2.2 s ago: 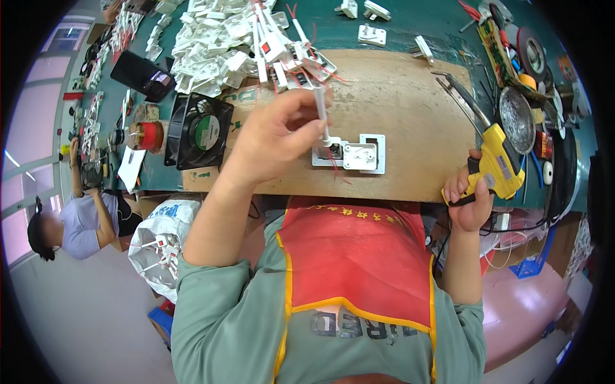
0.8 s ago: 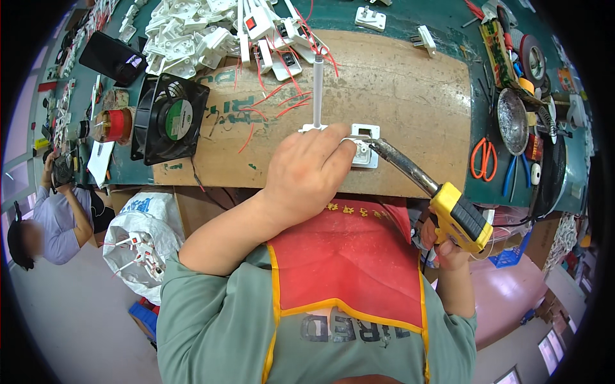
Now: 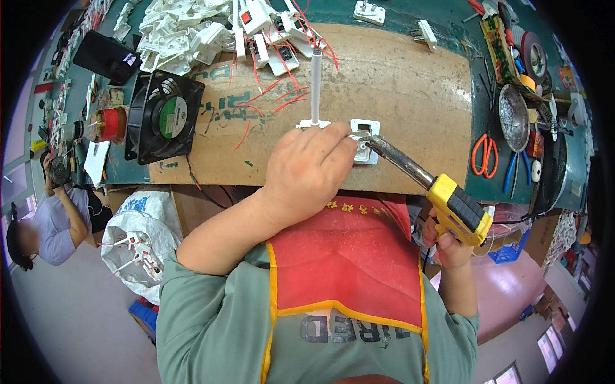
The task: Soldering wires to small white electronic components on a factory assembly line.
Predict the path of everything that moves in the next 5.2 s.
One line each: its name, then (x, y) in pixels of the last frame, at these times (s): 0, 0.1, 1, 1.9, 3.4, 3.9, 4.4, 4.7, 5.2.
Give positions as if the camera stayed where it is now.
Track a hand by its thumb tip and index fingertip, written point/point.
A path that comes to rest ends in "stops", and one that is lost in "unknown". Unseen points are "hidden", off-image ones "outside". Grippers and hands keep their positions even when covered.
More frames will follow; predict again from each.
yellow soldering gun: (443, 191) (443, 191) (441, 192) (537, 199) (473, 157) (471, 159) (450, 189) (438, 193) (437, 188)
right hand: (438, 243)/(431, 206) (437, 243)/(432, 205) (436, 241)/(435, 205) (517, 234)/(515, 190) (464, 197)/(452, 161) (461, 199)/(448, 163) (438, 238)/(437, 197) (433, 241)/(430, 207) (431, 235)/(431, 208)

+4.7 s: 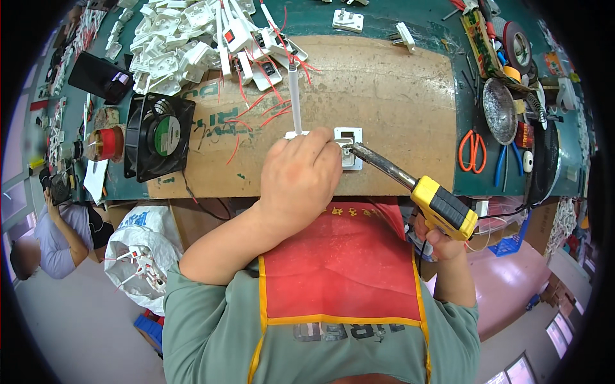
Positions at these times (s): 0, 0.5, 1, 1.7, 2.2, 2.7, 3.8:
yellow soldering gun: (427, 192) (426, 188) (424, 190) (491, 181) (520, 157) (463, 147) (461, 146)
left hand: (331, 156)/(334, 152) (333, 157)/(334, 153) (331, 156)/(334, 153) (328, 157)/(332, 153) (325, 159)/(327, 155) (328, 156)/(331, 152) (311, 172)/(317, 164)
right hand: (424, 239)/(420, 206) (422, 234)/(421, 208) (420, 236)/(418, 203) (478, 228)/(468, 180) (504, 181)/(502, 162) (457, 194)/(441, 156) (453, 192)/(437, 154)

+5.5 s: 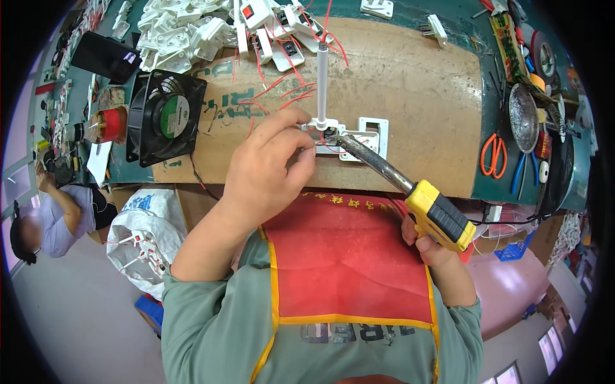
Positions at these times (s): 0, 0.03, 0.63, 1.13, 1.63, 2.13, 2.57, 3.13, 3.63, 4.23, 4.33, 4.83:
yellow soldering gun: (423, 197) (423, 197) (420, 196) (431, 199) (445, 189) (480, 145) (483, 159) (469, 183) (461, 182) (458, 184) (459, 184) (443, 194)
short red wire: hidden hidden hidden hidden hidden hidden hidden hidden (283, 97) (272, 85) (269, 88) (323, 145)
left hand: (307, 150)/(305, 144) (307, 149)/(304, 144) (306, 153)/(306, 147) (307, 152)/(307, 146) (306, 150)/(304, 144) (301, 107)/(293, 101) (299, 106)/(296, 99) (288, 106)/(281, 103) (279, 109)/(273, 105) (260, 106)/(260, 97) (254, 111)/(253, 100) (307, 154)/(311, 147)
right hand: (409, 239)/(408, 227) (410, 239)/(408, 226) (407, 240)/(403, 213) (420, 246)/(412, 217) (436, 240)/(422, 197) (472, 189)/(458, 155) (472, 198)/(458, 165) (458, 232)/(441, 184) (450, 232)/(434, 187) (446, 235)/(430, 187) (447, 236)/(431, 186) (433, 246)/(421, 199)

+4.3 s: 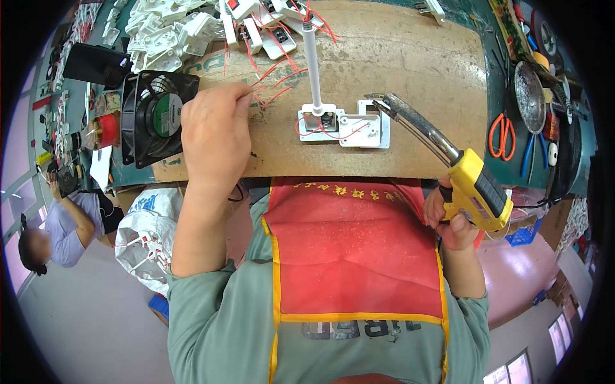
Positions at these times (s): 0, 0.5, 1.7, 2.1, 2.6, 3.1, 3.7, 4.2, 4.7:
yellow soldering gun: (467, 168) (451, 178) (458, 162) (458, 158) (460, 158) (463, 157) (466, 154) (460, 148) (456, 160)
short red wire: (260, 78) (321, 132) hidden hidden hidden hidden hidden hidden hidden
left hand: (247, 103)/(246, 91) (305, 142)/(308, 135) (338, 172)/(339, 158) (347, 173)/(342, 165) (347, 178)/(340, 171) (338, 165)/(331, 157) (311, 134)/(306, 126) (314, 135)/(304, 132) (316, 137)/(305, 135)
right hand: (456, 223)/(437, 171) (441, 234)/(428, 184) (452, 209)/(436, 167) (452, 205)/(437, 165) (454, 202)/(440, 163) (456, 198)/(441, 162) (439, 203)/(437, 158) (445, 197)/(436, 167) (439, 203)/(432, 165)

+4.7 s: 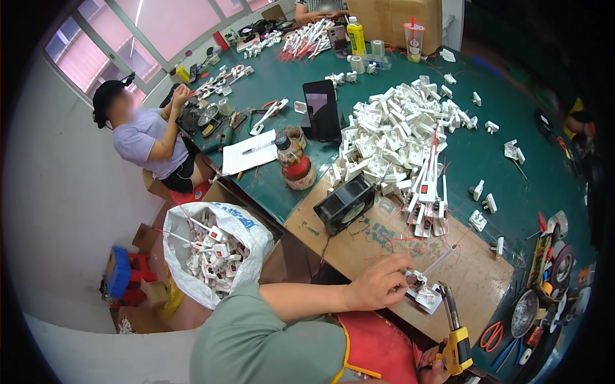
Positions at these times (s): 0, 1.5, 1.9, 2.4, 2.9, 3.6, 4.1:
yellow soldering gun: (458, 339) (427, 349) (428, 348) (429, 349) (434, 351) (476, 341) (468, 352)
right hand: (434, 360)/(442, 338) (405, 369)/(410, 361) (405, 369)/(411, 356) (407, 369)/(410, 360) (410, 371)/(412, 361) (454, 363)/(457, 340) (445, 373)/(450, 347)

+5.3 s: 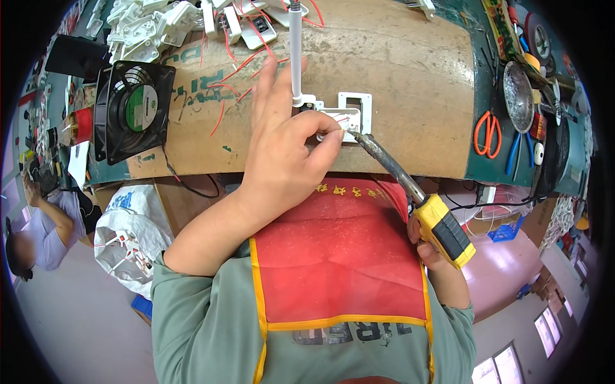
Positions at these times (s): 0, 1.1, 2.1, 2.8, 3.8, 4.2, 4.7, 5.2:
yellow soldering gun: (431, 211) (431, 210) (431, 211) (441, 218) (529, 157) (499, 113) (492, 106) (497, 107)
white switch housing with tube: (298, 101) (298, 101) (298, 101) (298, 101) (298, 101) (298, 101) (316, 110) (87, 252)
white plug plate: (344, 123) (344, 123) (344, 123) (344, 123) (344, 123) (344, 123) (340, 123) (84, 229)
right hand: (410, 247)/(420, 239) (407, 246)/(418, 240) (405, 246)/(417, 240) (415, 250)/(420, 241) (507, 185)/(505, 153) (490, 163)/(466, 116) (481, 153)/(463, 112) (491, 144)/(470, 104)

